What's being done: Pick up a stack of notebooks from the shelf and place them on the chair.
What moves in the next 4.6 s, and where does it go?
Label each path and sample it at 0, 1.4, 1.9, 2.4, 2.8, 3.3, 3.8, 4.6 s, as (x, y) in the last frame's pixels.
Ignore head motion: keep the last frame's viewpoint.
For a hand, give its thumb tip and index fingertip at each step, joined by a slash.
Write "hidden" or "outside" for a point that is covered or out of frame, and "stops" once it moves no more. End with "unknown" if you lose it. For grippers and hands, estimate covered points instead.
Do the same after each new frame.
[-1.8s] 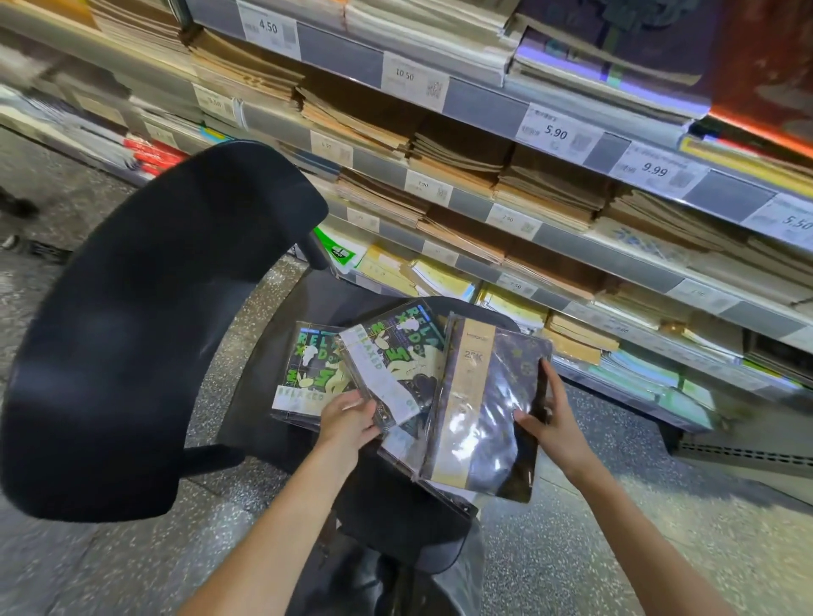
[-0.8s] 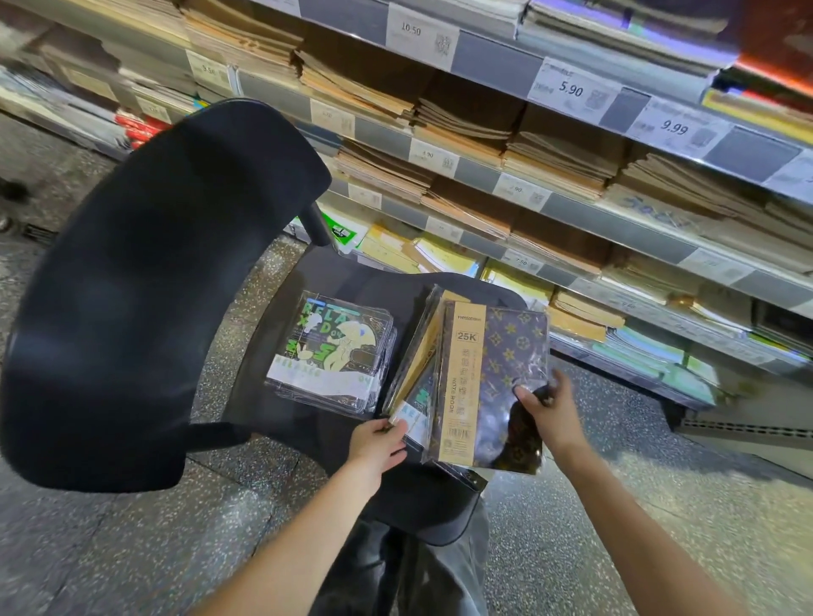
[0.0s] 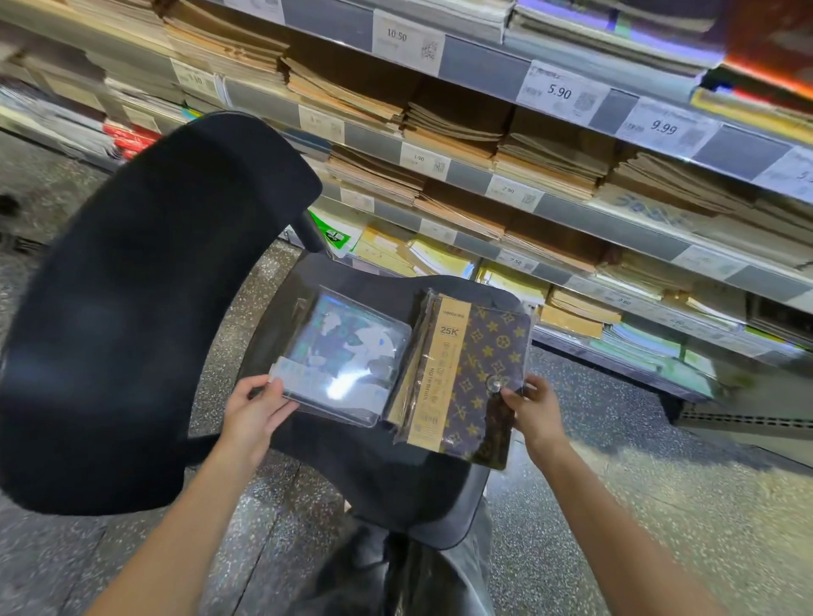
green and black cartoon notebook: (343, 357) (322, 362) stops
left hand: (281, 386)/(278, 383) (355, 345)/(373, 337) (457, 156)/(480, 144) unknown
right hand: (502, 390)/(513, 377) (527, 380)/(527, 361) (735, 263)/(696, 233) unknown

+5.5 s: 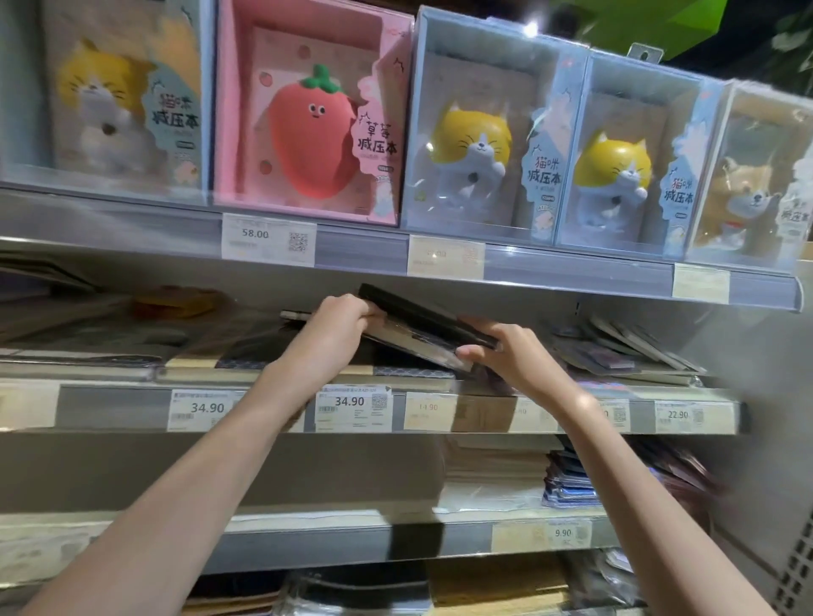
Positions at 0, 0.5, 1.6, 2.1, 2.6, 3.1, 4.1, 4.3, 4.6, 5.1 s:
dark checkered notebook with tan strap: (427, 319) (374, 354) (350, 352) (327, 311) outside outside outside outside outside outside
dark checkered notebook with tan strap: (417, 344) (364, 378) (359, 383) (318, 350) outside outside outside outside outside outside
left hand: (359, 314)/(375, 330) (308, 371)/(322, 328) (338, 391)/(349, 319) (241, 365)/(270, 265) outside outside outside outside outside outside
right hand: (456, 347)/(463, 324) (405, 382)/(394, 339) (413, 405)/(404, 341) (373, 381)/(370, 285) outside outside outside outside outside outside

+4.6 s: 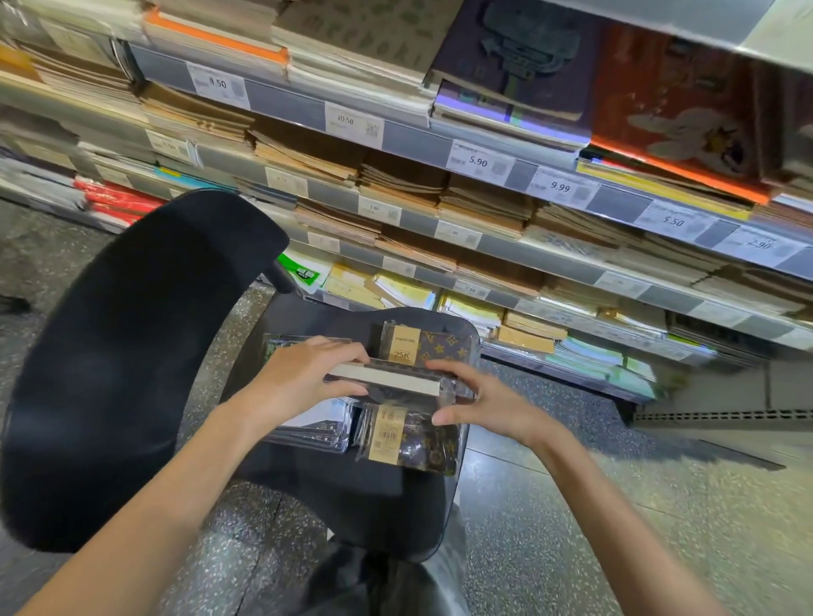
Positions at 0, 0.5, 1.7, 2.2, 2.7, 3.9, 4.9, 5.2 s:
dark checkered notebook with tan strap: (391, 368) (396, 373) (381, 367) (408, 370) (434, 368) (444, 421) hidden hidden
dark checkered notebook with tan strap: (385, 382) (397, 377) (389, 392) (405, 428) (420, 427) (481, 326) (455, 349) (445, 378)
left hand: (367, 382)/(371, 360) (362, 391)/(365, 365) (373, 427)/(378, 401) (388, 444)/(388, 409) (380, 400)/(364, 362) (414, 430)/(433, 382) (411, 451)/(421, 387) (390, 474)/(409, 412)
right hand: (433, 417)/(425, 364) (461, 374)/(452, 357) (437, 373)/(430, 343) (462, 388)/(471, 350) (427, 424)/(439, 404) (475, 374)/(478, 326) (465, 389)/(469, 362) (450, 426)/(464, 399)

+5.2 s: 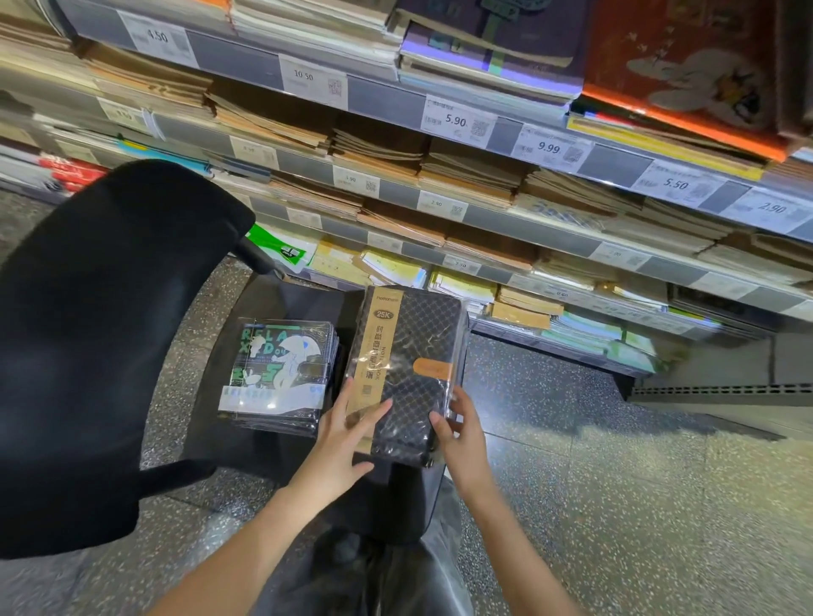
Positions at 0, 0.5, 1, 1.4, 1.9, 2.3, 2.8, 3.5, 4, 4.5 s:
dark checkered notebook with tan strap: (404, 372) (392, 401) outside outside outside hidden hidden hidden hidden hidden
left hand: (372, 461)/(390, 398) (386, 450)/(387, 398) (399, 398)/(406, 355) (457, 311)/(459, 266) unknown
right hand: (433, 412)/(448, 383) (440, 418)/(450, 387) (462, 409)/(467, 386) (569, 328)/(560, 290) outside unknown

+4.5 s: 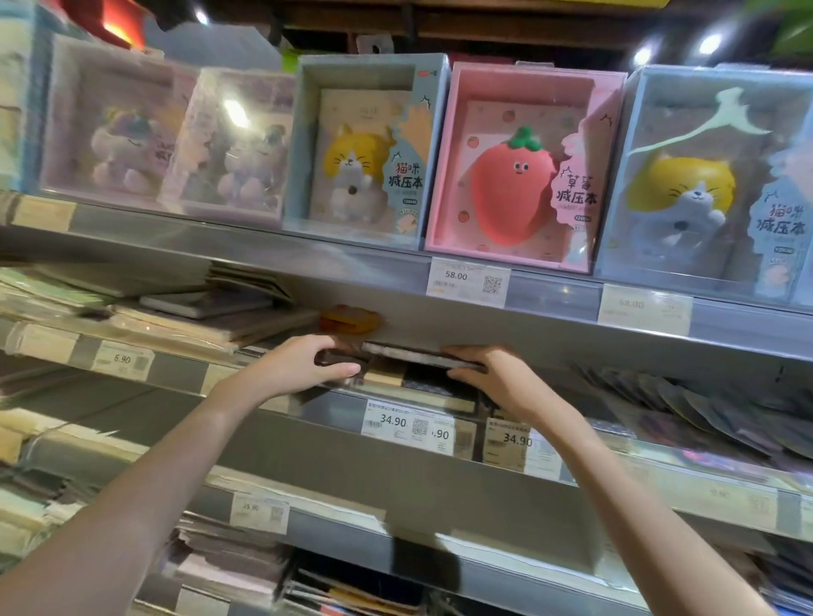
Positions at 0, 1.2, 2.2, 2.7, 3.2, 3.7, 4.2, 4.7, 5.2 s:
green and black cartoon notebook: (422, 356) (414, 364) (422, 364) (442, 382) (426, 378) (426, 375) (425, 376) (420, 394) (388, 486)
green and black cartoon notebook: (333, 358) (329, 353) (364, 330) (400, 349) (414, 354) (424, 350) (422, 325) (421, 341) (389, 405)
left hand: (360, 368)/(348, 365) (336, 363)/(291, 365) (375, 323)/(381, 321) (466, 362)/(433, 375) (398, 360)/(363, 347) (407, 338)/(374, 339) (401, 354)/(375, 318) (389, 370)/(387, 323) (337, 451)/(345, 381)
right hand: (448, 369)/(440, 342) (456, 381)/(443, 364) (456, 381)/(444, 363) (455, 382)/(465, 337) (463, 387)/(464, 342) (471, 339)/(460, 340) (465, 350)/(462, 331) (453, 362)/(471, 315) (455, 392)/(467, 341)

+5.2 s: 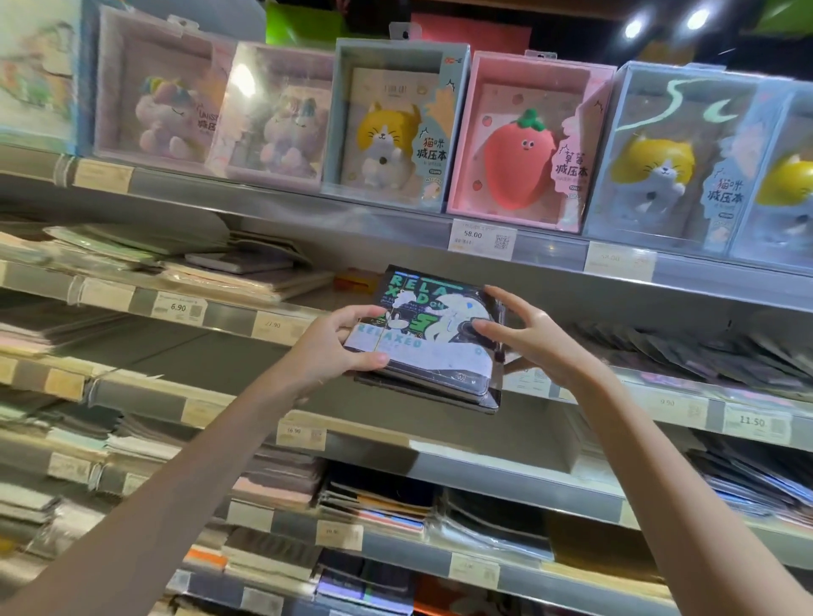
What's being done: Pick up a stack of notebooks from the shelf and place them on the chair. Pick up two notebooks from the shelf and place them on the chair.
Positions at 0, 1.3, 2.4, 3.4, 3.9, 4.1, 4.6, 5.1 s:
green and black cartoon notebook: (426, 330) outside outside outside outside outside hidden hidden
left hand: (386, 366)/(389, 314) outside outside outside outside outside/(271, 615) (323, 514)/(345, 486) (397, 364)/(414, 344)
right hand: (473, 323)/(481, 286) outside outside outside outside outside (403, 522)/(393, 498) (454, 375)/(442, 358)

